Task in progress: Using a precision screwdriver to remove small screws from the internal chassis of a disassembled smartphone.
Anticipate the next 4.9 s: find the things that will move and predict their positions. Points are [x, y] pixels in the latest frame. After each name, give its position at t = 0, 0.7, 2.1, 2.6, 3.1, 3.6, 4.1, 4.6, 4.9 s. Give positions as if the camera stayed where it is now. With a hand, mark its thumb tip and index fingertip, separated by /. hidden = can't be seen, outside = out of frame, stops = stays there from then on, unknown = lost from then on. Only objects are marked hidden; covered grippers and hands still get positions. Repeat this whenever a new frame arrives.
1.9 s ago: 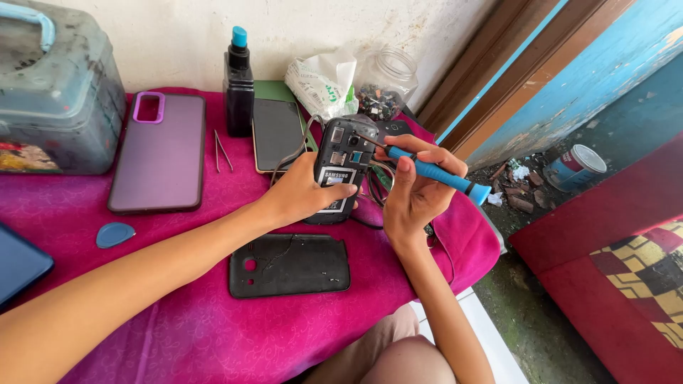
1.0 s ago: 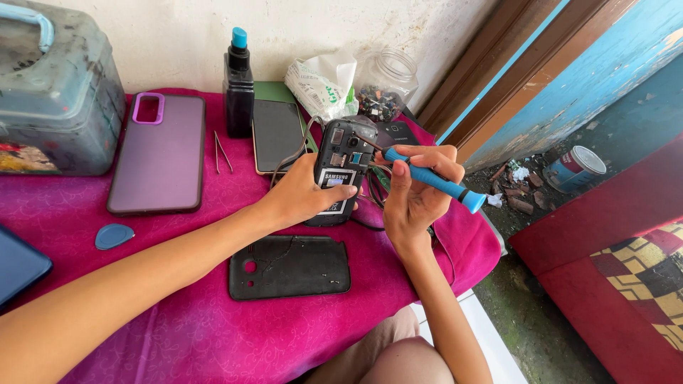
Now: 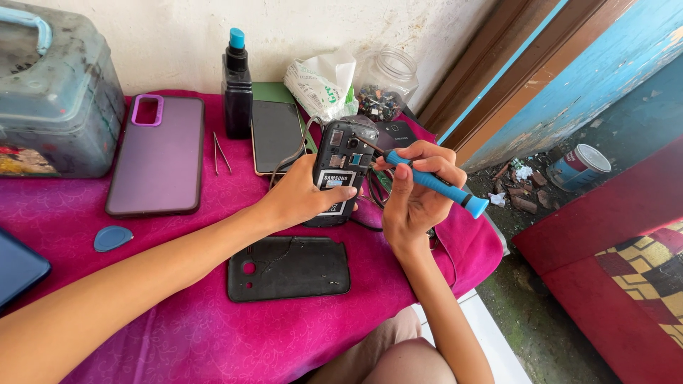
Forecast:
blue precision screwdriver: [426, 179] [422, 181] [424, 179] [424, 179] [424, 180] [424, 180] [424, 180] [423, 184] [414, 191]
right hand: [407, 165]/[419, 166] [403, 167]/[413, 168] [405, 166]/[415, 165] [408, 166]/[417, 165] [406, 168]/[415, 165] [408, 169]/[417, 167] [409, 169]/[417, 167] [406, 171]/[415, 168] [388, 175]/[399, 173]

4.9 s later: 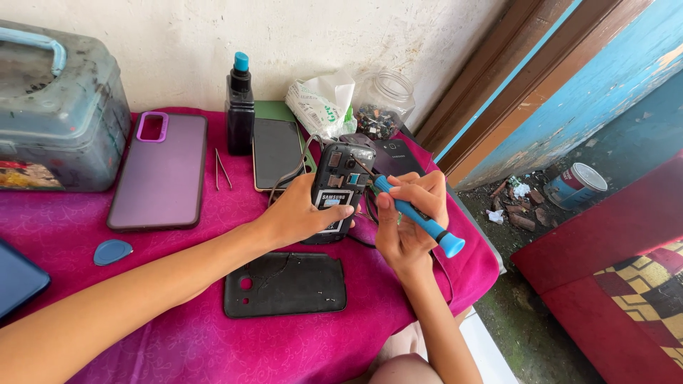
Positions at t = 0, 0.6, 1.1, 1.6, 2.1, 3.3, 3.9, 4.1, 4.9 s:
blue precision screwdriver: [410, 210] [422, 203] [411, 206] [420, 195] [426, 193] [422, 221] [420, 221] [410, 214] [416, 219]
left hand: [351, 211]/[359, 193] [350, 212]/[357, 198] [352, 208]/[353, 205] [353, 188]/[356, 140] [352, 198]/[355, 138] [355, 210]/[364, 149] stops
right hand: [385, 194]/[395, 192] [404, 218]/[392, 188] [394, 203]/[448, 151] [443, 198]/[407, 189] [431, 188]/[440, 153] [419, 203]/[390, 230] [401, 223]/[402, 198] [402, 218]/[414, 197] [402, 207]/[421, 232]

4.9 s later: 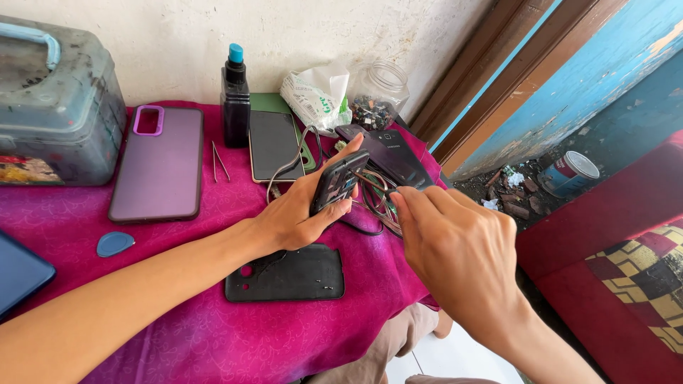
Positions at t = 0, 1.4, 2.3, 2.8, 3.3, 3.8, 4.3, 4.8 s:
black Samsung phone with exposed battery: [337, 189] [337, 188] [338, 189] [338, 187] [332, 190] [328, 180] stops
blue precision screwdriver: [411, 205] [404, 200] [406, 202] [402, 202] [408, 219] [408, 192] [416, 171] [404, 192]
left hand: [352, 201]/[357, 136] [353, 201]/[358, 136] [354, 202]/[361, 135] [354, 193]/[359, 134] [346, 180]/[353, 131] [354, 166]/[349, 189] [351, 168]/[346, 191] [349, 162]/[348, 184]
right hand: [397, 193]/[415, 217] [400, 202]/[405, 166] [405, 216]/[412, 170] [410, 218]/[399, 175] [395, 203]/[386, 218] [384, 221]/[376, 169] [383, 168]/[420, 128] [370, 168]/[387, 167]

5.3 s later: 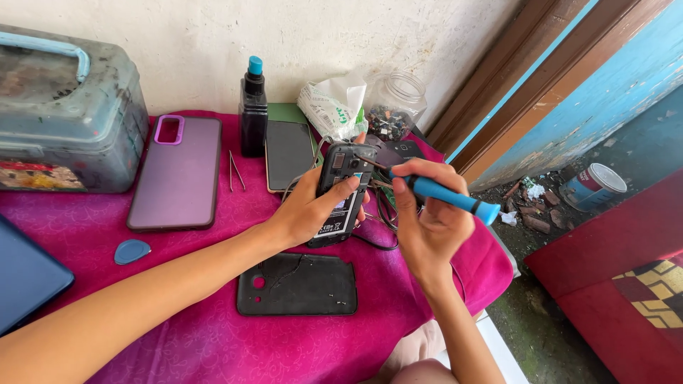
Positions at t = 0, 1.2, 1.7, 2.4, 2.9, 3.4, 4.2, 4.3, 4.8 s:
blue precision screwdriver: [430, 189] [442, 180] [440, 179] [446, 192] [396, 260] [401, 255] [447, 176] [434, 164] [422, 186]
left hand: [368, 179]/[370, 203] [365, 176]/[368, 196] [367, 175]/[367, 194] [370, 178]/[367, 195] [357, 177]/[369, 171] [358, 178]/[362, 135] [367, 174]/[366, 195] stops
right hand: [393, 175]/[412, 168] [421, 170]/[434, 166] [418, 168]/[431, 165] [404, 205]/[443, 182] [366, 280]/[384, 261] [347, 299]/[388, 258] [419, 173]/[444, 160] [402, 157]/[427, 149] [393, 174]/[416, 174]

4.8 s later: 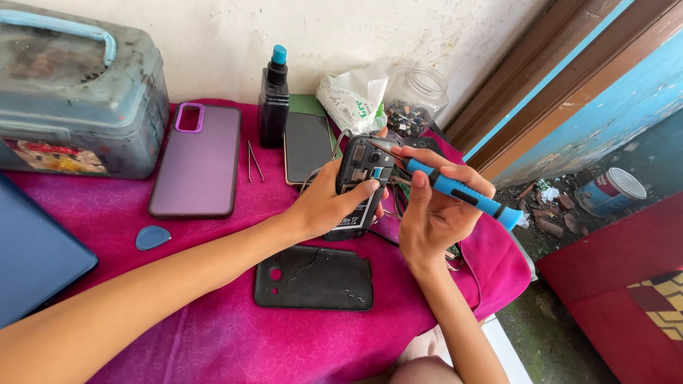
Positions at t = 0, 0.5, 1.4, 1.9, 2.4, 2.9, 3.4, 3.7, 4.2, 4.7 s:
blue precision screwdriver: [448, 186] [443, 185] [451, 187] [452, 191] [447, 201] [444, 205] [444, 193] [442, 197] [441, 205] [446, 191]
left hand: [389, 186]/[388, 194] [380, 185]/[385, 192] [389, 193]/[389, 186] [386, 194]/[389, 163] [381, 193]/[389, 143] [380, 192]/[393, 155] [379, 191]/[385, 189] [381, 191]/[383, 193] [380, 192]/[391, 147] [379, 190]/[385, 185]
right hand: [419, 172]/[442, 173] [412, 172]/[436, 171] [410, 174]/[435, 172] [445, 192]/[440, 156] [444, 198]/[458, 182] [451, 231]/[447, 208] [456, 215]/[471, 189] [450, 208]/[526, 163] [444, 217]/[479, 186] [455, 201]/[466, 187]

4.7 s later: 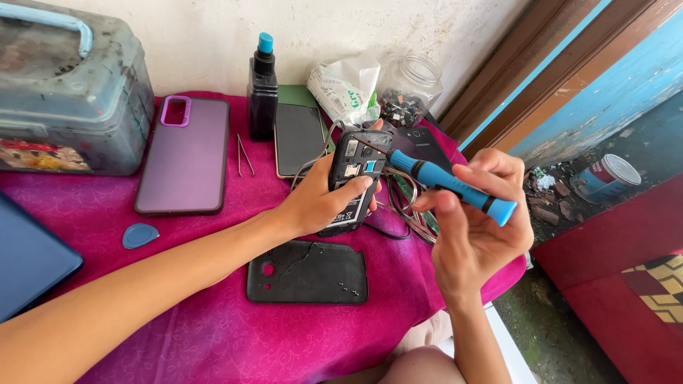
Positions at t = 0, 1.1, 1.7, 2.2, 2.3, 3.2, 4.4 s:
left hand: [371, 179]/[378, 174] [372, 179]/[380, 126] [370, 178]/[380, 127] [372, 192]/[383, 182] [371, 191]/[383, 182] [374, 192]/[388, 179] [377, 193]/[387, 177]
right hand: [447, 189]/[459, 174] [442, 193]/[450, 179] [450, 189]/[465, 158] [423, 183]/[422, 167] [416, 185]/[454, 147] [434, 175]/[446, 167] [424, 174]/[436, 167]

